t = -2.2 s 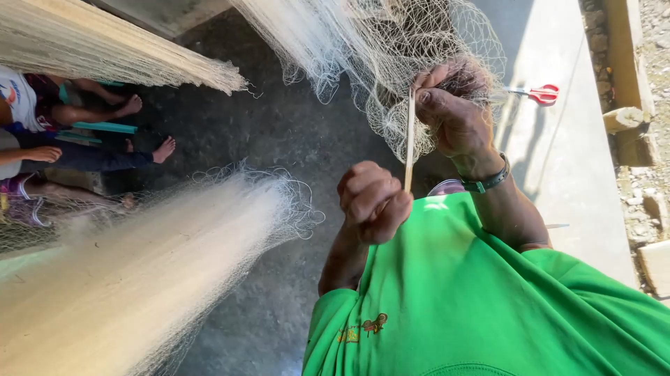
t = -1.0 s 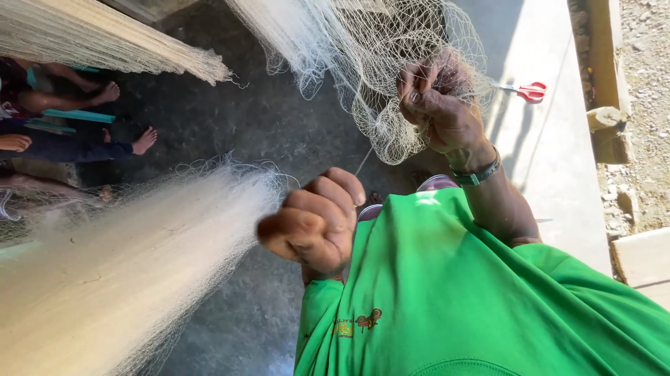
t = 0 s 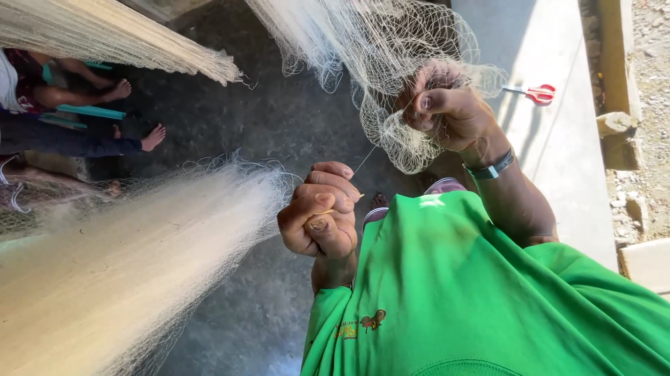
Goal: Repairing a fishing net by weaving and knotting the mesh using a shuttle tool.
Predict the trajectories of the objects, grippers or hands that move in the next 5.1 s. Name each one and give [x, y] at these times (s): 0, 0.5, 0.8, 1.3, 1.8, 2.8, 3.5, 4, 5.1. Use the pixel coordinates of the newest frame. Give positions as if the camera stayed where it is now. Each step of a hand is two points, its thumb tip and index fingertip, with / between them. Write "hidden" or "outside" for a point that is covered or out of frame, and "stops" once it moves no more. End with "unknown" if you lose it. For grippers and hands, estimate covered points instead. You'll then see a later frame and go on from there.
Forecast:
thin wooden netting shuttle: [333, 209] [434, 224] [501, 186] [349, 105] [364, 107] hidden [370, 120] [389, 179] hidden
white mesh fishing net: [406, 68] [417, 52] [407, 59] [398, 60] [392, 72] [392, 76] [392, 68] [397, 78] [403, 81]
left hand: [317, 220]/[326, 203] [437, 229]/[458, 210] [490, 190]/[525, 170] [379, 107]/[383, 98] [392, 117]/[396, 103] [368, 136]/[372, 126] [405, 143]/[392, 119] [348, 216]/[351, 203] [381, 199]/[394, 194]
right hand: [417, 105]/[415, 97] [440, 86]/[445, 79] [430, 93]/[426, 96] [423, 109]/[417, 101] [408, 119]/[402, 119] [406, 120]/[412, 129] [410, 122]/[408, 126] [424, 121]/[420, 106] [434, 132]/[433, 133]

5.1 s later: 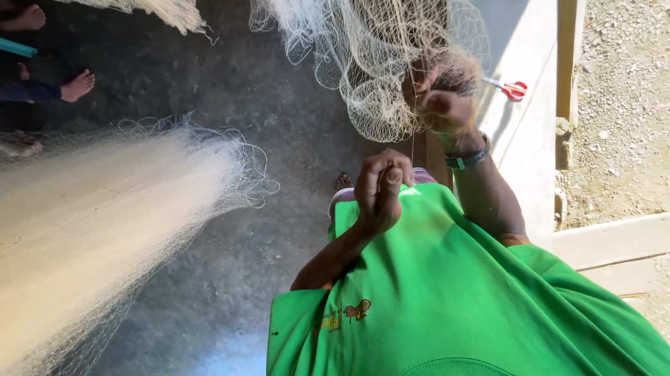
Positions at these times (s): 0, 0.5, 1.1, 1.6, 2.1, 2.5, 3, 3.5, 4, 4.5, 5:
thin wooden netting shuttle: hidden [407, 158] [336, 180] [402, 139] [424, 116] [461, 117] [457, 53] [637, 35] [436, 66] [448, 88] [383, 147]
white mesh fishing net: [400, 52] [389, 49] [414, 48] [425, 67] [436, 57] [463, 40] [482, 47] outside [468, 39] [447, 33] [451, 39]
left hand: [392, 173]/[404, 168] [407, 164]/[414, 154] [334, 184]/[345, 169] [388, 151]/[406, 131] [413, 125]/[428, 106] [480, 104]/[475, 86] [459, 54]/[441, 39] [616, 55]/[610, 40] [457, 66]/[451, 66] [453, 88]/[474, 84] [371, 153]/[380, 145]
right hand: [423, 111]/[423, 111] [417, 77]/[424, 90] [510, 80]/[499, 72] [481, 108]/[445, 106] [485, 95]/[453, 100] [500, 103]/[456, 79] [485, 109]/[480, 81] [464, 83]/[461, 69] [464, 93]/[465, 85] [432, 98]/[434, 79] [439, 96]/[443, 87]

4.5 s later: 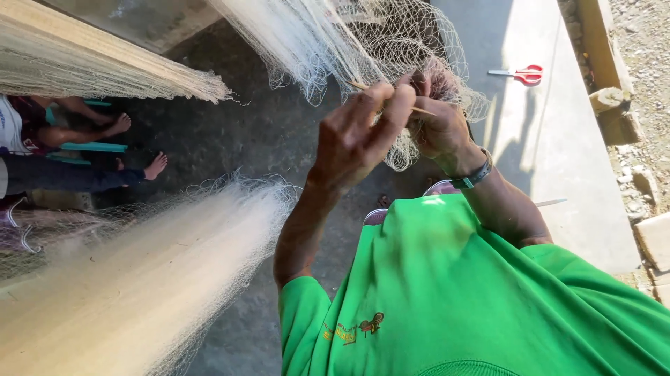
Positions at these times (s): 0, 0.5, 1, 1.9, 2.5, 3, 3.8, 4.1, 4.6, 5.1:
thin wooden netting shuttle: [393, 99] [346, 159] [411, 185] [356, 46] [323, 53] [328, 43] [337, 42] [333, 42] [331, 30] [319, 54]
white mesh fishing net: [398, 54] [395, 59] [394, 66] [389, 77] [387, 63] [396, 61] [406, 55] [408, 54] [405, 59] [411, 56]
left hand: [402, 98]/[407, 92] [333, 166]/[346, 158] [406, 181]/[409, 172] outside/[367, 24] outside/[341, 34] outside/[350, 3] outside outside/[346, 8] outside/[352, 19] outside/[364, 33]
right hand: [402, 110]/[399, 93] [400, 107]/[403, 99] [406, 99]/[408, 94] [433, 99]/[432, 91] [446, 87]/[448, 87] [460, 75]/[446, 71] [486, 63]/[462, 76] [478, 65]/[459, 81] [473, 64]/[456, 85] [464, 80]/[447, 87]

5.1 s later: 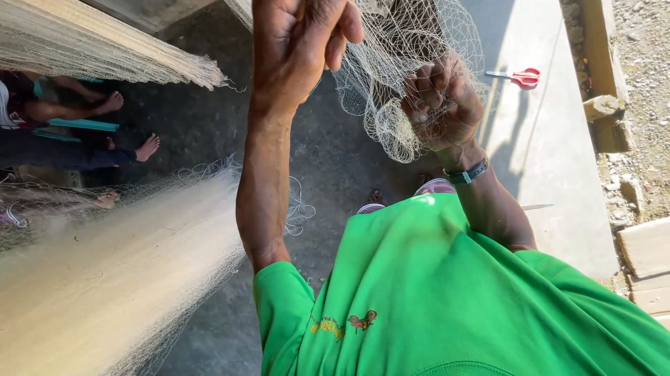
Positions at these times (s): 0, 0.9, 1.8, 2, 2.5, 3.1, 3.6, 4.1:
thin wooden netting shuttle: [307, 50] [288, 88] [263, 167] [367, 219] [375, 117] [381, 123] [390, 111] [459, 220]
white mesh fishing net: [403, 57] [396, 75] [388, 67] [401, 67] [389, 76] [386, 73] [389, 68] [396, 67]
left hand: outside/[354, 31] [297, 98]/[285, 80] [273, 157]/[270, 168] [364, 225]/[379, 211] [371, 134]/[375, 125] [371, 135]/[375, 128] [391, 127]/[379, 110] [446, 199]/[447, 200]
right hand: [457, 84]/[440, 90] [393, 120]/[387, 97] [393, 106]/[406, 106] [422, 113]/[419, 99] [442, 93]/[436, 111] [429, 100]/[416, 113] [421, 91]/[409, 100] [411, 96]/[411, 105]

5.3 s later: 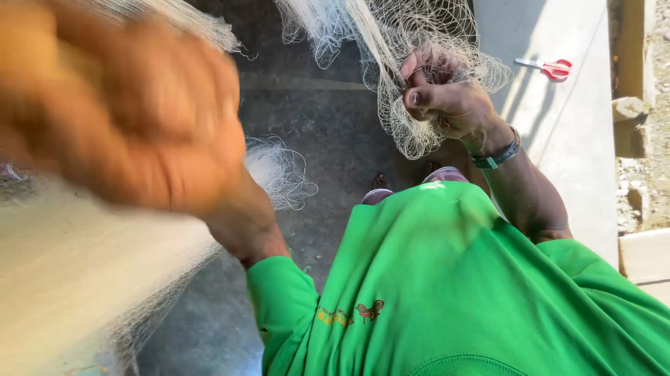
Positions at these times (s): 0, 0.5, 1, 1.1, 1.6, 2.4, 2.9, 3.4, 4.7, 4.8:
thin wooden netting shuttle: hidden hidden outside outside [424, 84] [409, 91] [406, 84] [407, 42] [428, 106] [427, 103]
white mesh fishing net: [414, 54] [425, 43] [415, 34] [424, 28] [438, 29] [426, 26] [421, 27] [440, 26] [432, 37] [430, 39]
right hand: [413, 97]/[407, 69] [447, 82]/[442, 67] [457, 59]/[461, 53] [491, 55]/[483, 73] [493, 67]/[475, 68] [477, 70]/[461, 76] [474, 74]/[458, 80] [456, 80]/[438, 60] [486, 70]/[464, 85] [480, 73]/[459, 74]

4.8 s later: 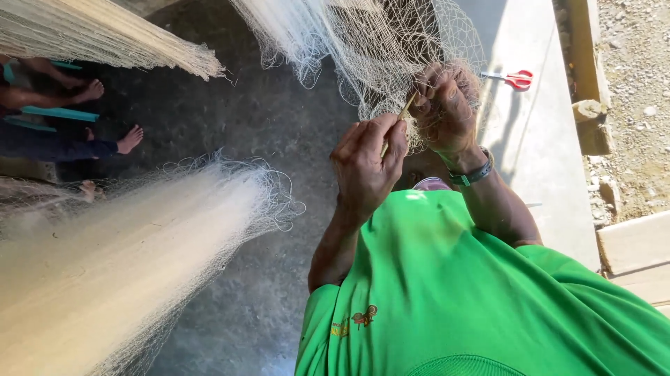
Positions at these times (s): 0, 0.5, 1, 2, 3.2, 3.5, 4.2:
thin wooden netting shuttle: [400, 116] [399, 108] [387, 113] [348, 257] [412, 198] [425, 196] [436, 178]
left hand: [399, 123]/[397, 122] [401, 113]/[396, 107] [386, 116]/[383, 103] [358, 258]/[360, 249] [416, 202]/[418, 192] [433, 201]/[435, 191] [440, 182]/[439, 175]
right hand: [446, 86]/[427, 88] [437, 88]/[420, 99] [405, 103]/[398, 107] [436, 86]/[427, 83] [426, 101]/[428, 90] [424, 103]/[434, 75] [418, 90]/[420, 75]

